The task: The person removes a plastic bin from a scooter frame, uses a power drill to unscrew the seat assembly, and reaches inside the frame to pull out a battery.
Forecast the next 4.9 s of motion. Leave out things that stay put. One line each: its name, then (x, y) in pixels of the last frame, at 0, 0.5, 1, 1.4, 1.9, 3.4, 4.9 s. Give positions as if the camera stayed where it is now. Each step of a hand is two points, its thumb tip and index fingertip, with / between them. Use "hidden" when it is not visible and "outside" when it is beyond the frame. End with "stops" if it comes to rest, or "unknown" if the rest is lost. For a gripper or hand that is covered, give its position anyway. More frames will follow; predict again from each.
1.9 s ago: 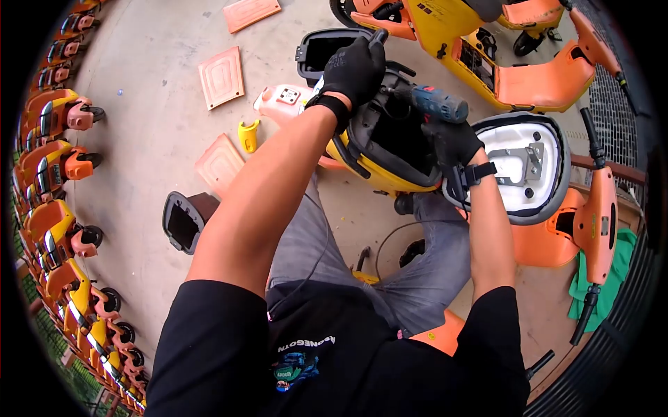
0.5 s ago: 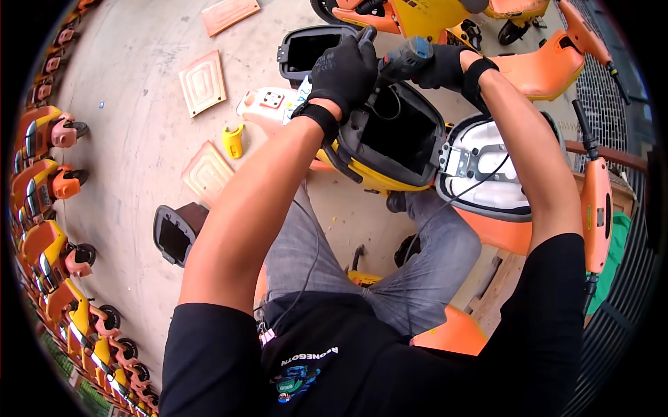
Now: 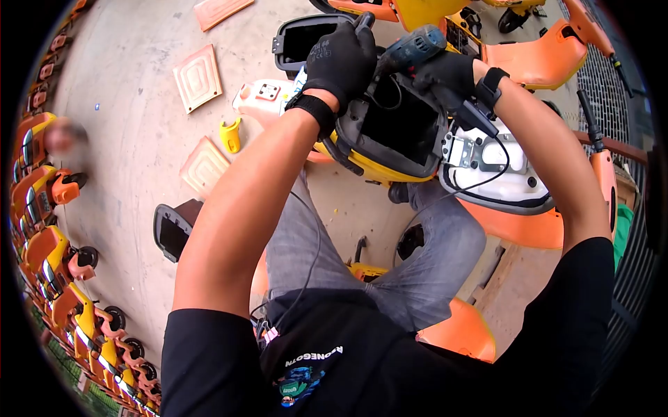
blue cordless power drill: (413, 49) (407, 43) (409, 43) (411, 45) (412, 46) (426, 54) (488, 109)
left hand: (366, 31)/(355, 36) (364, 32)/(354, 41) (365, 30)/(354, 39) (365, 29)/(355, 36) (364, 29)/(355, 39) (365, 29)/(355, 39) (395, 82)/(401, 74)
right hand: (419, 83)/(415, 81) (417, 75)/(415, 73) (423, 76)/(423, 74) (426, 78)/(427, 76) (425, 77)/(419, 71) (428, 85)/(428, 85) (464, 109)/(459, 104)

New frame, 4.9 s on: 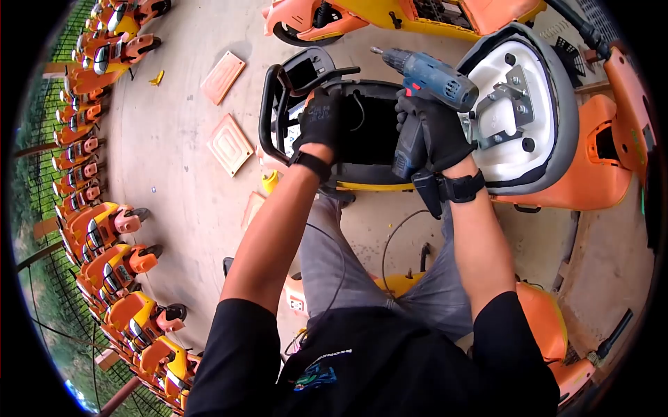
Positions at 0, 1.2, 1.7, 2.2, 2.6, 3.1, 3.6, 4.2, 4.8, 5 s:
blue cordless power drill: (433, 81) (435, 76) (440, 80) (453, 111) (459, 145) (459, 149) (455, 138) (467, 128) stops
left hand: (338, 105)/(341, 94) (325, 54)/(312, 54) (276, 60)/(255, 57) (276, 93)/(271, 98) (276, 92)/(271, 101) (276, 92)/(269, 102) (272, 97)/(266, 96) (274, 99)/(276, 98) (308, 299)/(306, 298) (302, 296)/(302, 294)
right hand: (402, 99)/(400, 94) (408, 97)/(405, 93) (411, 98)/(408, 97) (428, 128)/(427, 132) (437, 177)/(434, 171) (442, 173)/(435, 177) (440, 156)/(441, 164) (447, 163)/(442, 160) (448, 149)/(447, 165) (448, 144)/(447, 160)

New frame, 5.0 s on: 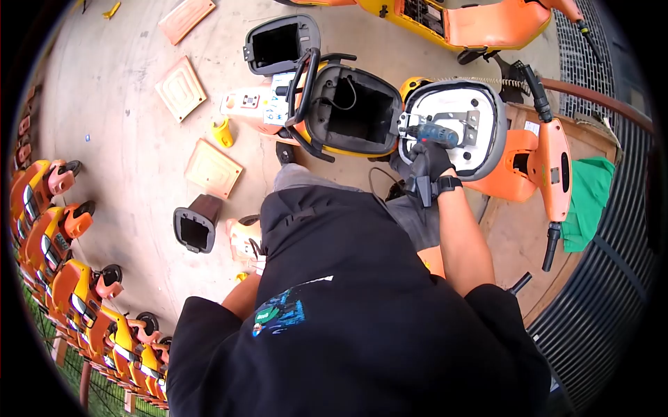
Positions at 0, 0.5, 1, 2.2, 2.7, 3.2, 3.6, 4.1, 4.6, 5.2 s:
blue cordless power drill: (434, 134) (438, 137) (436, 135) (437, 134) (440, 134) (440, 137) (437, 136) (439, 142) (444, 174) (444, 169)
left hand: (273, 240)/(271, 238) (198, 114)/(195, 116) (327, 64)/(312, 52) (322, 62)/(313, 53) (322, 63)/(314, 53) (320, 60)/(313, 52) (319, 62)/(314, 54) (327, 58)/(318, 39) (404, 133)/(409, 123) (393, 77)/(388, 72)
right hand: (417, 140)/(413, 150) (416, 141)/(417, 149) (416, 143)/(414, 147) (423, 135)/(413, 143) (423, 136)/(415, 142) (424, 136)/(417, 144) (421, 139)/(415, 145) (423, 145)/(417, 150) (427, 180)/(424, 181) (430, 176)/(429, 177)

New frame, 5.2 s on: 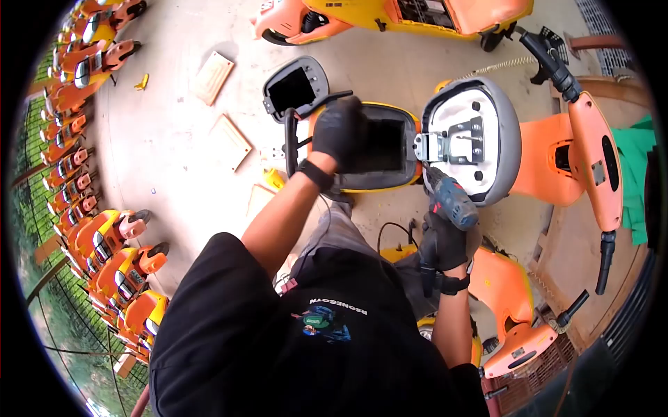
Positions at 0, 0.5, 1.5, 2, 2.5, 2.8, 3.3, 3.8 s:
blue cordless power drill: (450, 198) (449, 194) (446, 149) (441, 144) (447, 145) stops
gray scooter seat with white underside: (470, 141) (470, 141) (477, 156) stops
left hand: (364, 113)/(359, 110) (415, 94)/(420, 55) (485, 100)/(495, 100) (487, 101)/(494, 100) (485, 105)/(494, 103) (483, 104)/(493, 104) (488, 108)/(496, 106) (491, 112)/(499, 111)
right hand: (432, 210)/(433, 210) (426, 203)/(428, 204) (425, 163)/(423, 167) stops

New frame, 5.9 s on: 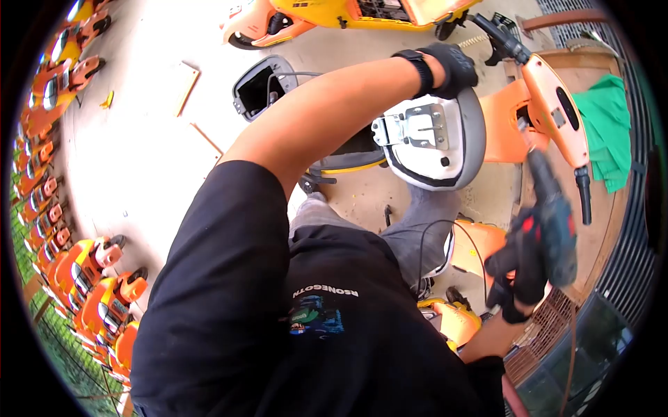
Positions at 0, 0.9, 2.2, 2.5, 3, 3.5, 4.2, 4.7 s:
blue cordless power drill: (553, 224) (500, 122) (499, 121) (498, 118) (497, 116) (497, 114) (487, 115) (486, 110)
left hand: (451, 84)/(464, 82) (367, 100)/(370, 95) (384, 124)/(384, 123) (384, 128)/(383, 125) (286, 67)/(289, 69) (288, 115)/(281, 112) (290, 118)/(280, 101) (293, 110)/(280, 91)
right hand: (521, 235)/(514, 223) (478, 128)/(492, 123) (477, 130)/(489, 126) (476, 130)/(488, 123) (477, 126)/(491, 116) (476, 124)/(487, 119) (469, 140)/(496, 129) (475, 136)/(499, 119)

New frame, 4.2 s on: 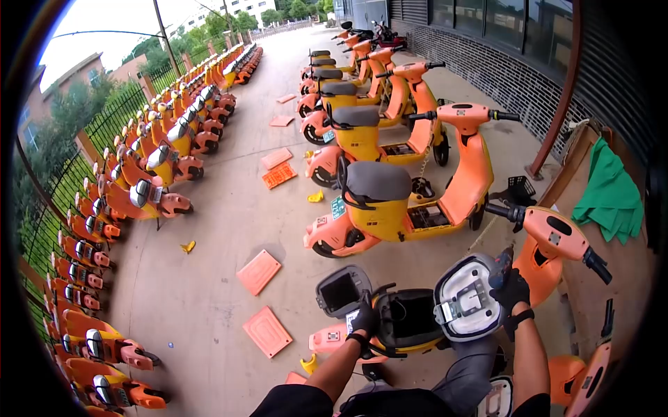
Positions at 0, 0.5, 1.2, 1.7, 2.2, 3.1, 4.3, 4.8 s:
blue cordless power drill: (501, 269) (501, 267) (527, 289) (539, 319) (544, 353) (499, 329) (466, 300) (465, 297)
gray scooter seat with white underside: (470, 297) (469, 298) (484, 306) (492, 320) (502, 349) (475, 303) (461, 303) (460, 299)
left hand: (378, 306)/(369, 295) (377, 302)/(368, 288) (376, 305)/(366, 295) (376, 311)/(361, 289) (370, 300)/(362, 305) (361, 301)/(353, 308) (368, 299)/(361, 306) (368, 301)/(360, 307)
right hand: (494, 290)/(509, 274) (498, 286)/(510, 267) (519, 300)/(530, 287) (525, 325)/(530, 320) (529, 358)/(528, 359) (482, 324)/(476, 328) (463, 313)/(463, 308) (431, 312)/(442, 303)

